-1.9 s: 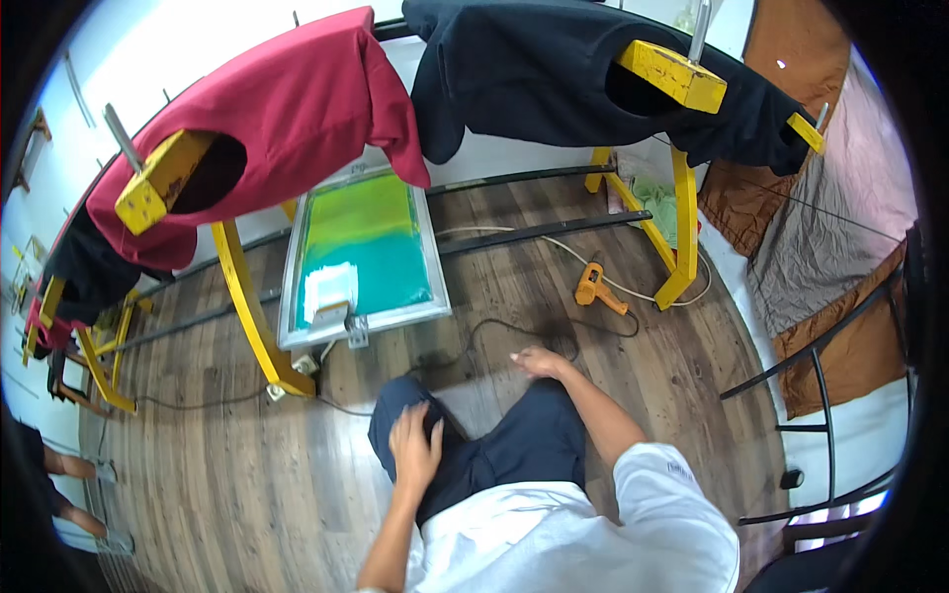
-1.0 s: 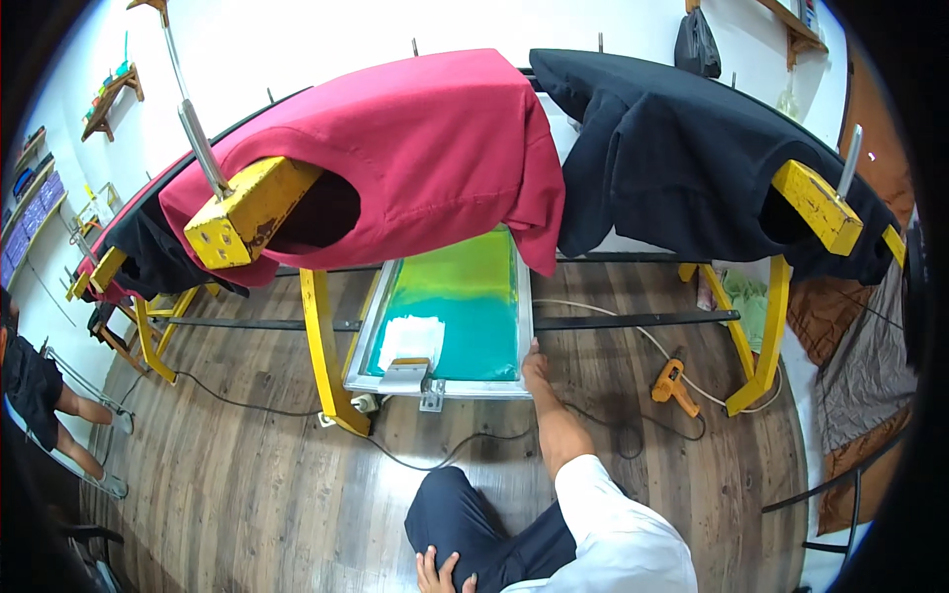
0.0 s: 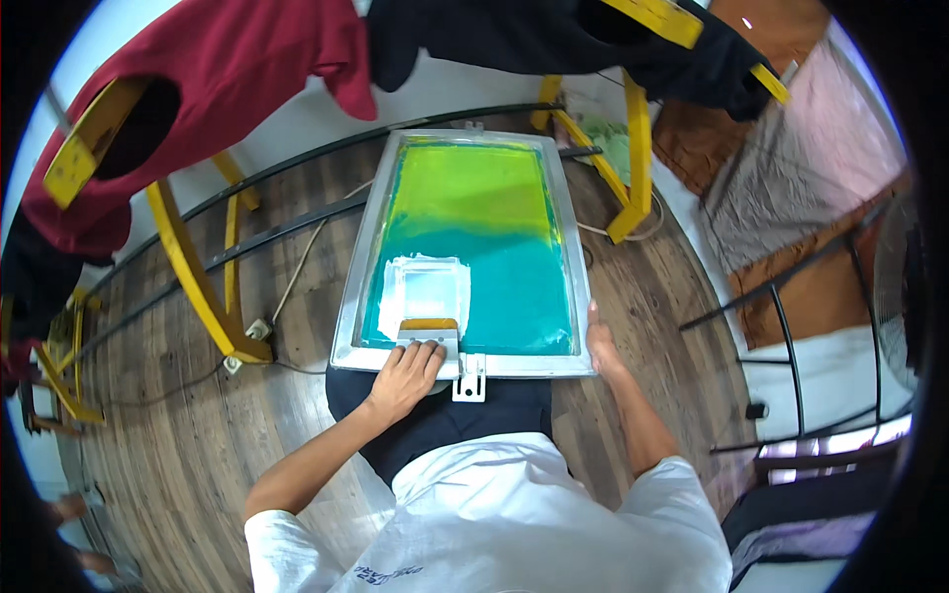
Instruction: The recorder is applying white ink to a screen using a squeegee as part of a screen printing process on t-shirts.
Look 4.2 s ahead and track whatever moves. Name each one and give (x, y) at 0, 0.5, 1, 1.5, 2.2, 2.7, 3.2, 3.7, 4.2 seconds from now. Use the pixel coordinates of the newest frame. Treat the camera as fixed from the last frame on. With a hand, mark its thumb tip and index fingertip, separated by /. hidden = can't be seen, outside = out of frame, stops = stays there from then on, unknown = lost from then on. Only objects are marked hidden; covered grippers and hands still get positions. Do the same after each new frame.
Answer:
aluminium screen printing frame with green and yellow mesh: (469, 245) (500, 205) (583, 116) hidden hidden hidden hidden hidden hidden
squeegee with metal handle: (429, 345) (416, 363) (429, 466) (589, 462) (905, 258) hidden outside outside outside
left hand: (426, 370)/(437, 347) (410, 396)/(433, 359) (421, 540)/(446, 463) (603, 577)/(597, 357) unknown
right hand: (591, 301)/(584, 323) (600, 315)/(595, 343) (693, 326)/(691, 376) (795, 202)/(796, 245) unknown

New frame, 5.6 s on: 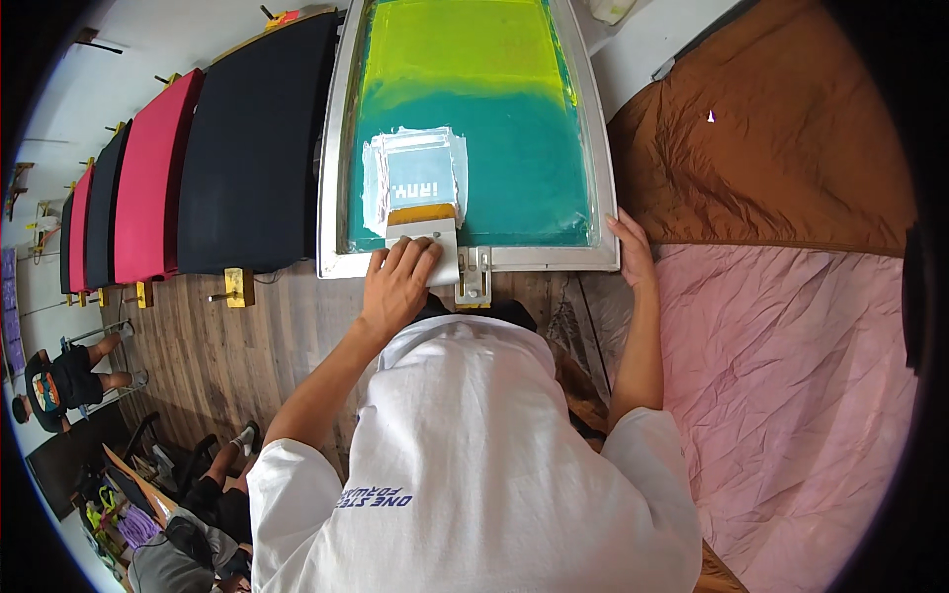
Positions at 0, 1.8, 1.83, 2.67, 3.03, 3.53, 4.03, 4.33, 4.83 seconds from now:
aluminium screen printing frame with green and yellow mesh: (466, 111) (449, 99) stops
squeegee with metal handle: (423, 242) (407, 150) (401, 146) (404, 237) (414, 186) (415, 194) (426, 246) (422, 173) (423, 192)
left hand: (420, 277)/(436, 246) (379, 160)/(393, 153) (377, 159)/(390, 151) (376, 248)/(390, 232) (393, 192)/(414, 171) (382, 208)/(405, 178) (393, 246)/(414, 214) (389, 187)/(411, 164) (392, 206)/(407, 191)
right hand: (612, 216)/(600, 202) (425, 160)/(420, 152) (422, 159)/(417, 151) (435, 236)/(424, 228) (441, 186)/(435, 173) (445, 195)/(425, 178) (458, 246)/(433, 219) (451, 181)/(432, 163) (455, 201)/(434, 183)

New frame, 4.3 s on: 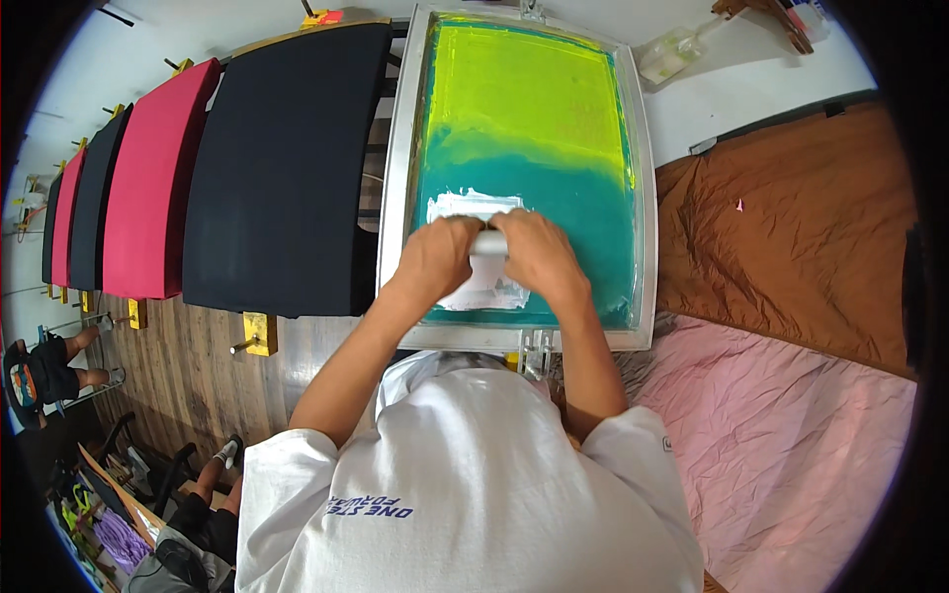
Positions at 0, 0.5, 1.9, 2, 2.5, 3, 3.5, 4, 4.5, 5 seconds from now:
squeegee with metal handle: (488, 242) (490, 264) (479, 211) (509, 221) (496, 228) (496, 227) (487, 210) (496, 217) (487, 261) (467, 296)
left hand: (452, 253)/(477, 229) (457, 275)/(473, 261) (446, 218)/(461, 207) (458, 220)/(473, 210) (457, 234)/(474, 219) (458, 234)/(474, 218) (461, 216)/(468, 203) (468, 225)/(473, 215) (460, 269)/(472, 253) (442, 297)/(463, 279)
right hand: (517, 254)/(497, 230) (522, 278)/(499, 254) (642, 177)/(644, 155) (705, 177)/(710, 170) (678, 221)/(686, 208) (643, 230)/(651, 215) (507, 231)/(496, 208) (513, 237)/(502, 219) (508, 274)/(498, 258) (490, 299)/(480, 282)

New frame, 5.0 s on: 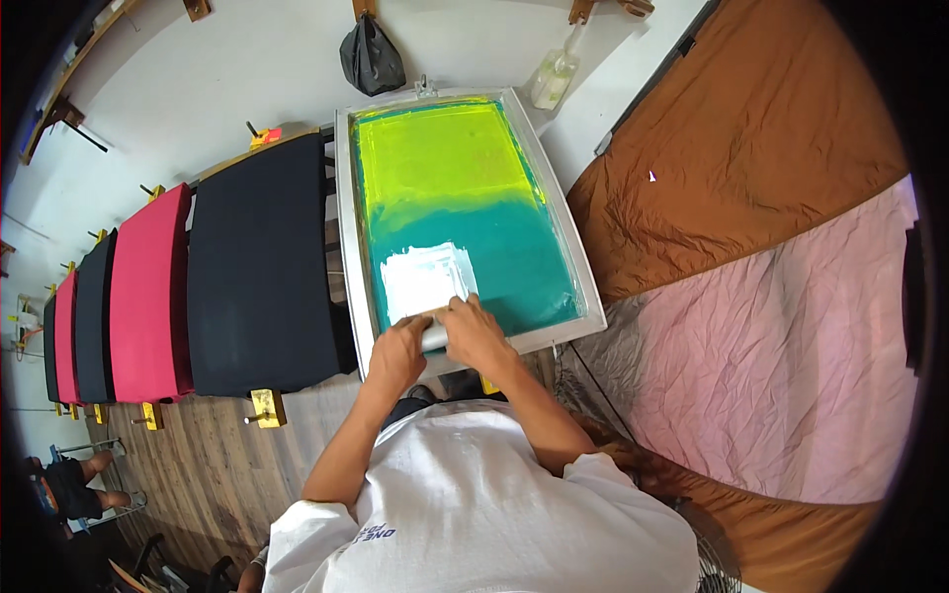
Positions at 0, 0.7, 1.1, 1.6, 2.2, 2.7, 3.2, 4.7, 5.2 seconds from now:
squeegee with metal handle: (434, 334) (434, 349) (423, 302) (430, 293) (444, 327) (446, 319) (436, 288) (423, 300) (423, 290)
left hand: (413, 339)/(427, 320) (415, 359)/(431, 328) (402, 313)/(417, 290) (408, 311)/(423, 286) (423, 339)/(434, 316) (424, 329)/(434, 307) (412, 301)/(424, 282) (401, 314)/(417, 289) (403, 306)/(415, 288)
right hand: (455, 330)/(443, 320) (455, 337)/(445, 332) (445, 299)/(433, 289) (455, 299)/(440, 288) (467, 324)/(450, 312) (467, 320)/(449, 303) (462, 293)/(446, 277) (445, 300)/(427, 285) (449, 297)/(435, 289)

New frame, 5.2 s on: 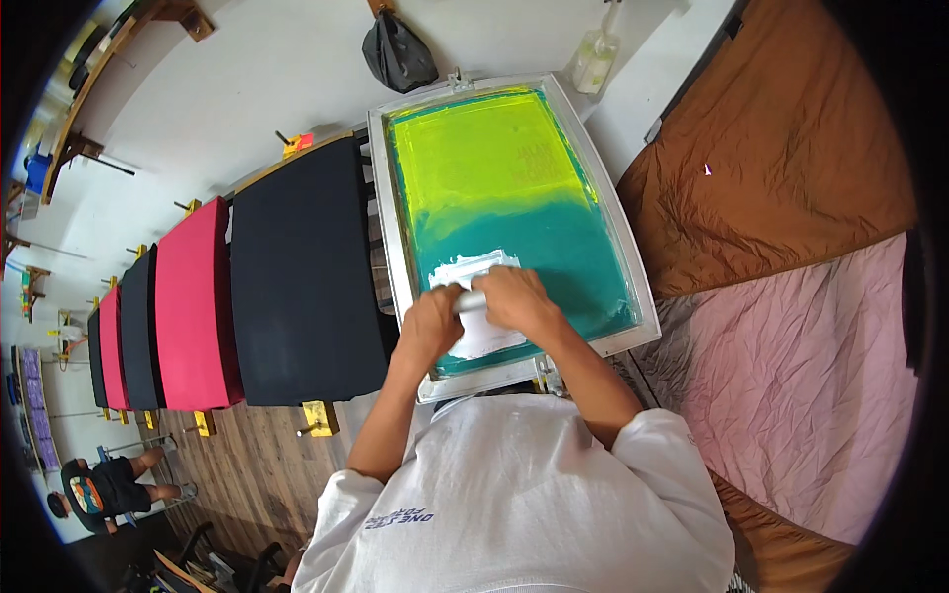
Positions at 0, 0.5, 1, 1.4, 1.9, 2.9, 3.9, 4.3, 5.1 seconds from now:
squeegee with metal handle: (470, 301) (489, 350) (471, 300) (484, 337) (495, 309) (502, 294) (508, 289) (525, 351) (514, 347)
left hand: (450, 319)/(462, 300) (462, 362)/(477, 338) (448, 311)/(462, 289) (457, 350)/(471, 325) (468, 326)/(482, 307) (474, 309)/(482, 289) (484, 313)/(488, 296) (498, 362)/(504, 339) (486, 360)/(495, 341)
right hand: (497, 307)/(483, 299) (514, 349)/(495, 333) (497, 299)/(484, 288) (510, 338)/(493, 321) (520, 313)/(503, 301) (521, 296)/(499, 280) (528, 298)/(508, 281) (543, 353)/(516, 330) (533, 347)/(511, 329)

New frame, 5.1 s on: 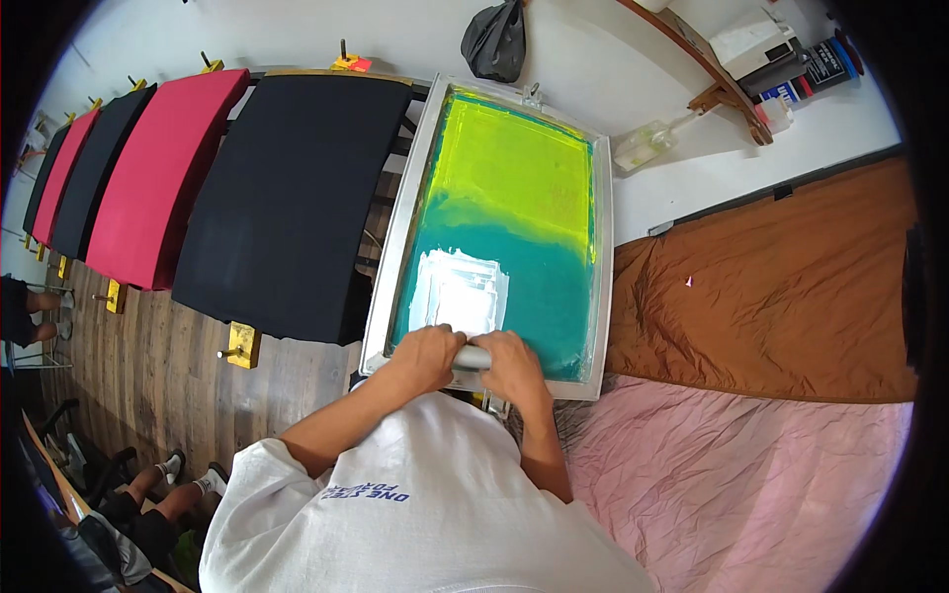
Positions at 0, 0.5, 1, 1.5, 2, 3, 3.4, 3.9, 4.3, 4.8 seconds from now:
squeegee with metal handle: (472, 356) (475, 313) (477, 312) (460, 357) (463, 298) (457, 327) (463, 306) (464, 304) (462, 338) (465, 349)
left hand: (441, 357)/(457, 343) (446, 317)/(464, 303) (446, 321)/(456, 311) (432, 358)/(451, 343) (437, 300)/(454, 290) (432, 328)/(455, 313) (436, 313)/(451, 303) (437, 305)/(453, 294) (434, 340)/(451, 327) (430, 352)/(449, 336)
right hand: (489, 363)/(476, 339) (492, 323)/(481, 304) (492, 326)/(480, 312) (482, 366)/(470, 341) (481, 310)/(473, 295) (477, 337)/(467, 315) (485, 322)/(473, 307) (482, 315)/(471, 295) (480, 348)/(469, 329) (493, 378)/(511, 344)

